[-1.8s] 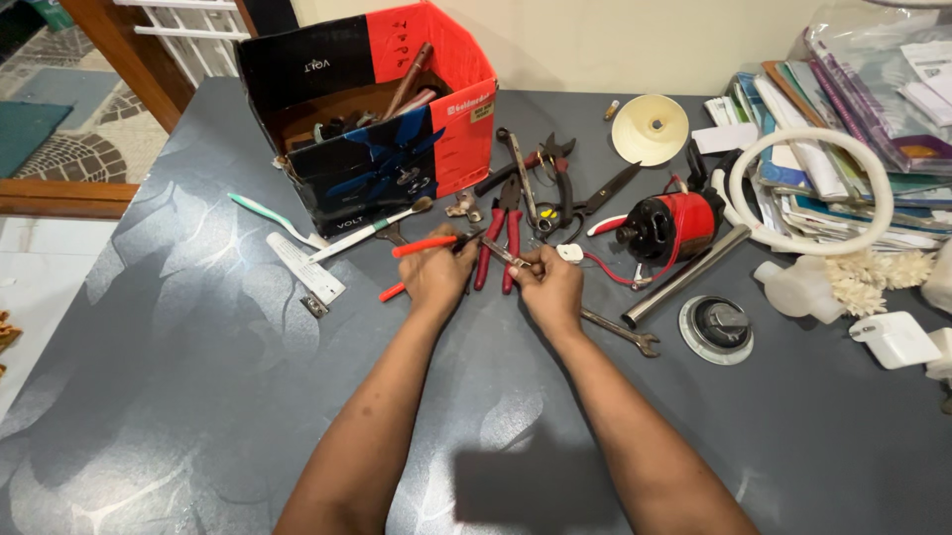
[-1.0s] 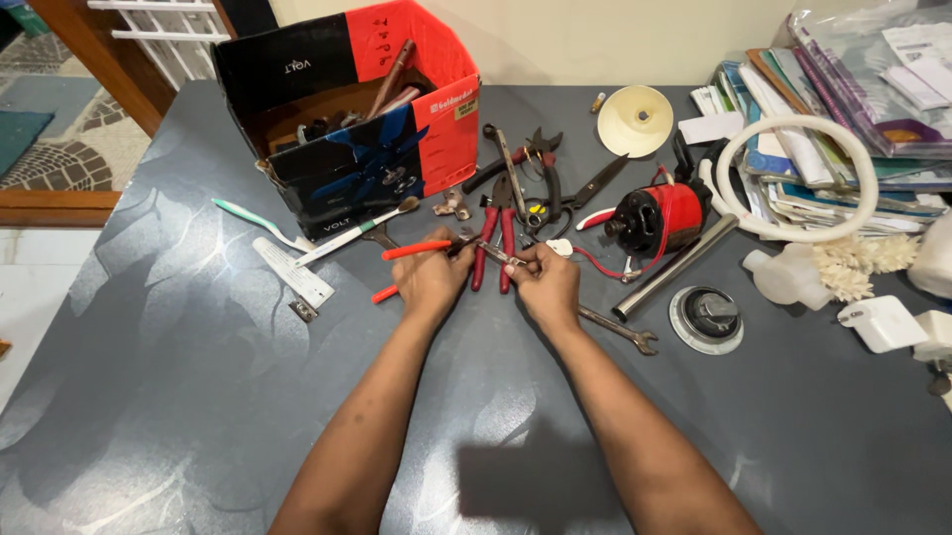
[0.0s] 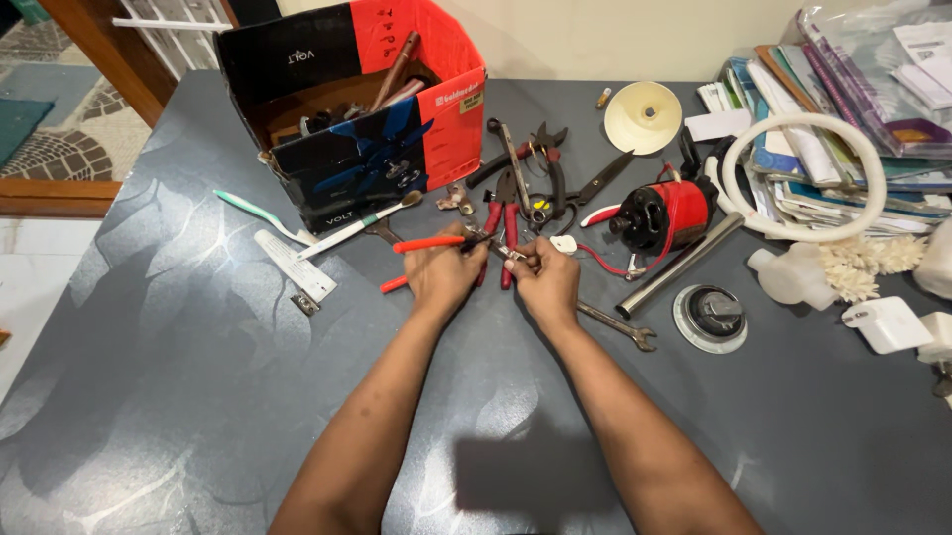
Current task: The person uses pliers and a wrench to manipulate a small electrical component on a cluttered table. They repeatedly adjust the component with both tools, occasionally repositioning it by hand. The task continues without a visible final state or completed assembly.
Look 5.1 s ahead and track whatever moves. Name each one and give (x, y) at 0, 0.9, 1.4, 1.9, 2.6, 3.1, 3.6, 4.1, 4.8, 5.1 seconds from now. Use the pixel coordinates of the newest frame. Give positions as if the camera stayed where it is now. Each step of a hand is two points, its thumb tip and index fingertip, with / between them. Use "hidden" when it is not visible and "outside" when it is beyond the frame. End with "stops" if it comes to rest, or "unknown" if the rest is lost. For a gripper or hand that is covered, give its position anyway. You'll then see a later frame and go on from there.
orange-handled pliers: (434, 251) (428, 248) (430, 249) (426, 243) (434, 248) (441, 252) (431, 252) (446, 273) (445, 270) (426, 260)
left hand: (484, 246)/(465, 242) (473, 236)/(455, 238) (479, 240)/(463, 238) (468, 234)/(450, 231) (487, 250)/(470, 241) (490, 248)/(480, 242) (472, 238)/(461, 236) (499, 260)/(482, 254) (489, 257)/(475, 250) (472, 239)/(461, 229)

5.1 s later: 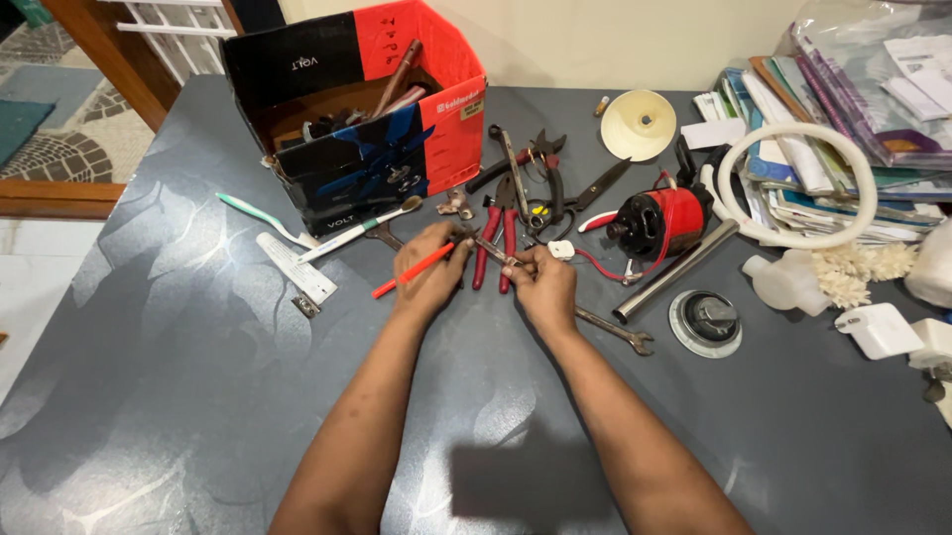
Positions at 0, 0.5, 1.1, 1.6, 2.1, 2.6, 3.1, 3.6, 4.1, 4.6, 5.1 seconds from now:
orange-handled pliers: (425, 263) (415, 255) (424, 244) (446, 277) (436, 257) (430, 261) (428, 257) (432, 263) (445, 270) (438, 266) (433, 256)
left hand: (470, 243)/(460, 233) (464, 242)/(455, 240) (472, 235)/(460, 231) (494, 262)/(484, 254) (484, 242)/(476, 235) (480, 248)/(471, 237) (475, 242)/(465, 234) (479, 245)/(467, 242) (492, 260)/(482, 258) (487, 258)/(473, 254) (476, 244)/(464, 244)
right hand: (508, 267)/(518, 261) (511, 271)/(515, 260) (505, 268)/(516, 262) (509, 268)/(519, 263) (508, 267)/(517, 262) (504, 268)/(515, 260) (504, 262)/(514, 264) (508, 269)/(511, 271) (505, 267)/(513, 271) (506, 272)/(507, 276) (505, 274)/(508, 279)

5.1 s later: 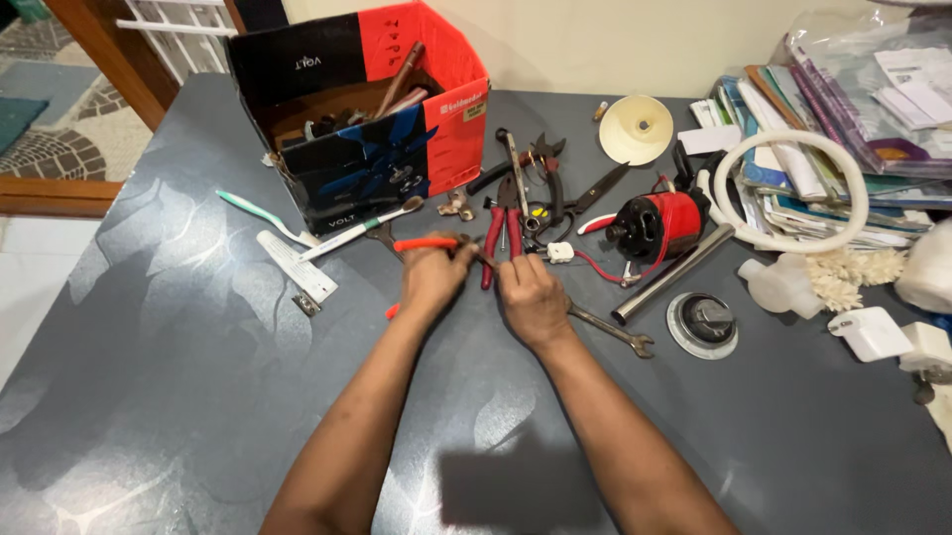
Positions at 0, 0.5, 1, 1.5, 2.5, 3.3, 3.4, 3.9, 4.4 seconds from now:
orange-handled pliers: (434, 257) (411, 248) (418, 255) (432, 260) (460, 280) (428, 260) (427, 257) (446, 258) (459, 273)
small silver wrench: (489, 262) (501, 249) stops
left hand: (477, 245)/(465, 245) (454, 229)/(443, 231) (460, 240)/(448, 240) (482, 243)/(470, 241) (503, 262)/(494, 253) (474, 240)/(461, 240) (474, 238)/(461, 238) (489, 242)/(476, 242) (506, 260)/(498, 252)
right hand: (506, 275)/(509, 280) (515, 259)/(523, 253) (523, 269)/(530, 257) (515, 274)/(522, 258) (515, 265)/(528, 255) stops

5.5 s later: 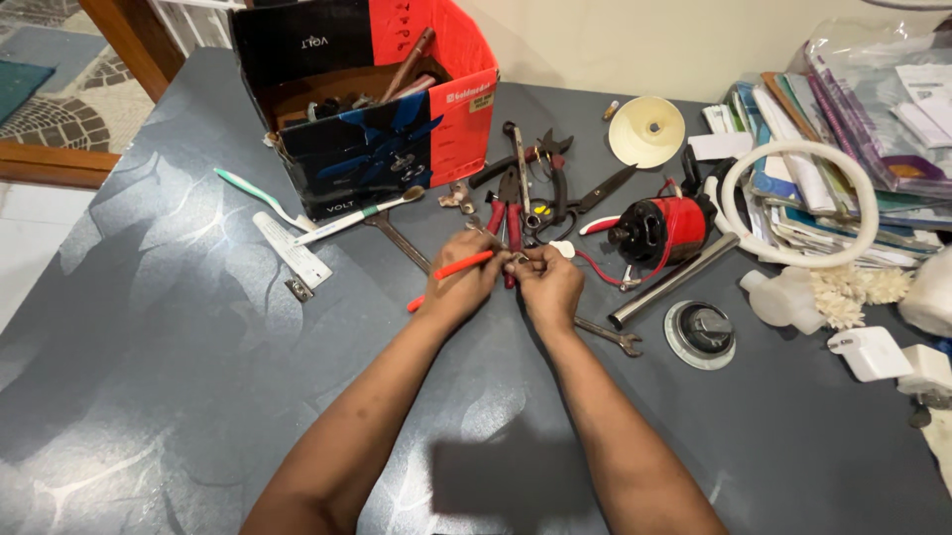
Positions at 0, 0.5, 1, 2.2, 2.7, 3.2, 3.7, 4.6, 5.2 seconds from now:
orange-handled pliers: (461, 270) (456, 260) (451, 254) stops

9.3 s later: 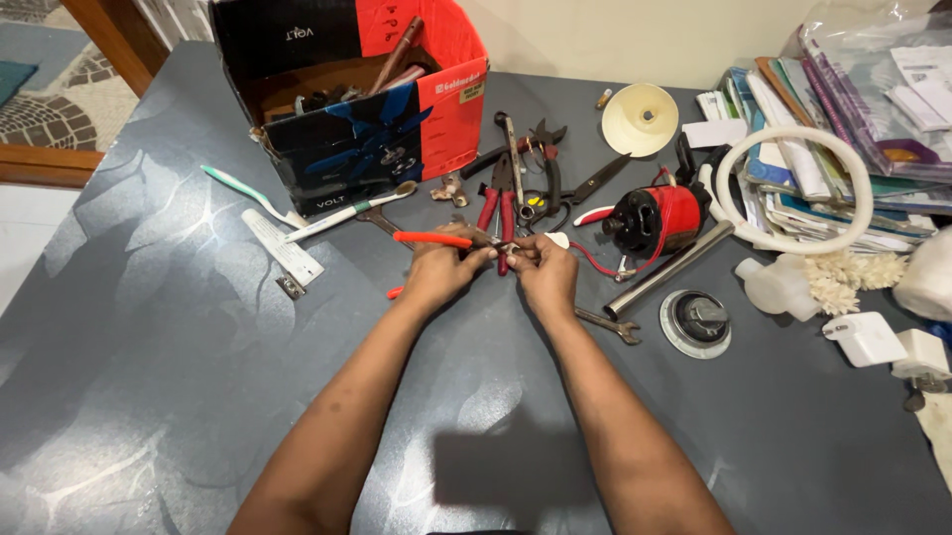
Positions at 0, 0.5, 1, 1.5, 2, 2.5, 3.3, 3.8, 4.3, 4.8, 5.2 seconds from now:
orange-handled pliers: (442, 251) (444, 252) (444, 251) (444, 250) (447, 250) (420, 244) (421, 241) (343, 228) (333, 234) (347, 251) (347, 251)
left hand: (492, 255)/(481, 246) (494, 256)/(485, 249) (495, 255)/(483, 247) (495, 251)/(481, 243) (498, 250)/(484, 245) (469, 233)/(455, 232) (471, 226)/(452, 226) (400, 220)/(384, 237) (391, 229)/(350, 239) (419, 199)/(422, 192) (447, 190)/(448, 184)

